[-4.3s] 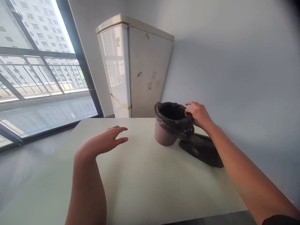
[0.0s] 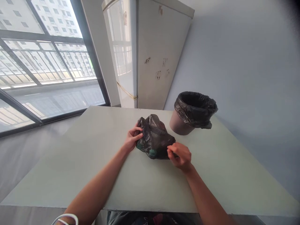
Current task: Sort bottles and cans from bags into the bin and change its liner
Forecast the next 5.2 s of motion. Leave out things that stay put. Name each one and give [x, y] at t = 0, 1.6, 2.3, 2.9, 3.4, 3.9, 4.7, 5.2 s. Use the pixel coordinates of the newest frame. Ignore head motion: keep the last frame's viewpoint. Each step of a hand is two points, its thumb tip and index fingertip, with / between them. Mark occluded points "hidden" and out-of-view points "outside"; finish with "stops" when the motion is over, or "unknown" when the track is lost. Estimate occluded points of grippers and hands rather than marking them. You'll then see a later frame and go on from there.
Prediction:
loose black plastic bag: [155, 137] [159, 136] [157, 131] [153, 137] [153, 137] [149, 138] [152, 140] [156, 142]
clear bottle with teal cap: hidden [151, 143] [159, 159] [176, 187] [105, 110] [105, 114] [103, 115] [102, 115]
left hand: [144, 134]/[142, 132] [145, 132]/[147, 126] [144, 134]/[148, 127] [149, 176]/[150, 152] [117, 121]/[112, 118] [113, 120]/[106, 119] [111, 121]/[98, 117] [140, 141]/[142, 136]
right hand: [169, 150]/[166, 149] [147, 156]/[142, 156] [161, 186]/[159, 191] [188, 207]/[194, 196] [153, 164]/[151, 165] [153, 146]/[148, 147] [150, 145]/[138, 141] [143, 145]/[140, 143]

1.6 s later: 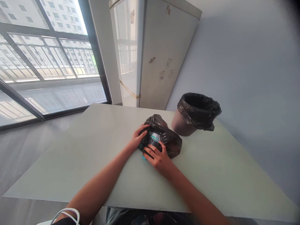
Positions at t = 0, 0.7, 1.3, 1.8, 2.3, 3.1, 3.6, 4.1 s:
loose black plastic bag: [162, 136] [161, 131] [157, 136] [157, 136] [153, 137] [154, 140] [158, 141] [156, 152]
clear bottle with teal cap: [153, 142] [163, 158] [181, 185] [109, 107] [108, 111] [106, 113] stops
clear bottle with teal cap: hidden hidden hidden hidden hidden hidden [144, 143] [147, 135]
left hand: [148, 131]/[150, 126] [147, 133]/[151, 126] [153, 174]/[154, 151] [121, 119]/[115, 115] [115, 118]/[109, 117] [114, 119]/[101, 114] [143, 140]/[145, 135] [150, 142]/[152, 135]
right hand: [149, 155]/[144, 155] [164, 185]/[162, 189] [193, 205]/[200, 195] [156, 163]/[154, 163] [155, 145]/[150, 146] [152, 144]/[140, 140] [146, 144]/[142, 142] [167, 131]/[170, 123]

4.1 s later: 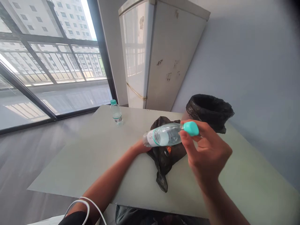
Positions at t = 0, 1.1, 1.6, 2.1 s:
loose black plastic bag: [166, 153] [168, 140] [168, 141] hidden
clear bottle with teal cap: [168, 135] [107, 139] [95, 143] [94, 144]
left hand: [158, 143]/[161, 136] [159, 145]/[161, 142] [158, 144]/[161, 142] unknown
right hand: [181, 131]/[184, 124] [106, 150]/[108, 136] [99, 161]/[101, 147] [131, 146]/[132, 146]

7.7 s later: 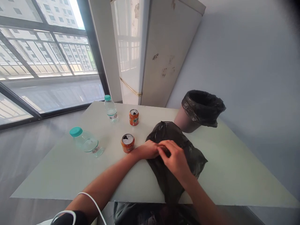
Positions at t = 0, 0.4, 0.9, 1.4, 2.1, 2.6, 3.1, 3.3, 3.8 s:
loose black plastic bag: [176, 157] [177, 159] [187, 170] [185, 170] [182, 154] [197, 151] [224, 144] [179, 140] [201, 161]
left hand: [161, 150]/[164, 150] [165, 148]/[166, 142] [155, 143]/[163, 143] [153, 146]/[160, 152] [155, 145]/[161, 150] [155, 139]/[163, 140] [193, 147]/[204, 134] [233, 160]/[247, 130] [211, 133]/[208, 140]
right hand: [161, 148]/[159, 146] [208, 159]/[205, 158] [229, 174]/[219, 174] [186, 127]/[178, 127] [201, 122]/[199, 121] unknown

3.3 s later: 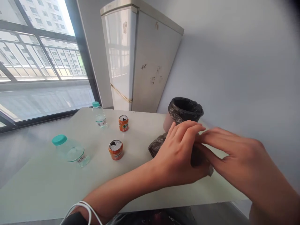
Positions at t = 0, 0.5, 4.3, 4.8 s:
loose black plastic bag: [160, 144] [178, 162] [227, 150] [243, 162]
left hand: [202, 158]/[207, 132] [186, 136]/[185, 143] [172, 121]/[161, 132] [179, 158]/[167, 156]
right hand: [196, 144]/[190, 146] [186, 147]/[183, 150] unknown

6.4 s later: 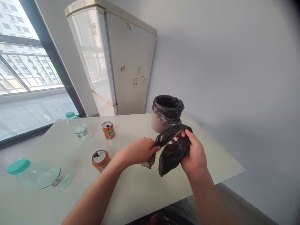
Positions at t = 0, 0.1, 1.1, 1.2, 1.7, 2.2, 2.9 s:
loose black plastic bag: [173, 146] [172, 147] [173, 148] [173, 146] [169, 147] [170, 149] [185, 136]
left hand: [161, 147]/[154, 156] [162, 155]/[152, 163] [165, 158]/[167, 155] [164, 156]/[165, 155] [179, 165]/[172, 147] [164, 156]/[165, 160] [164, 153]/[165, 156]
right hand: [185, 129]/[183, 135] [186, 128]/[179, 129] [188, 119]/[191, 132] [191, 118]/[193, 131] [193, 121]/[189, 139] [201, 123]/[193, 143] [180, 128]/[175, 139]

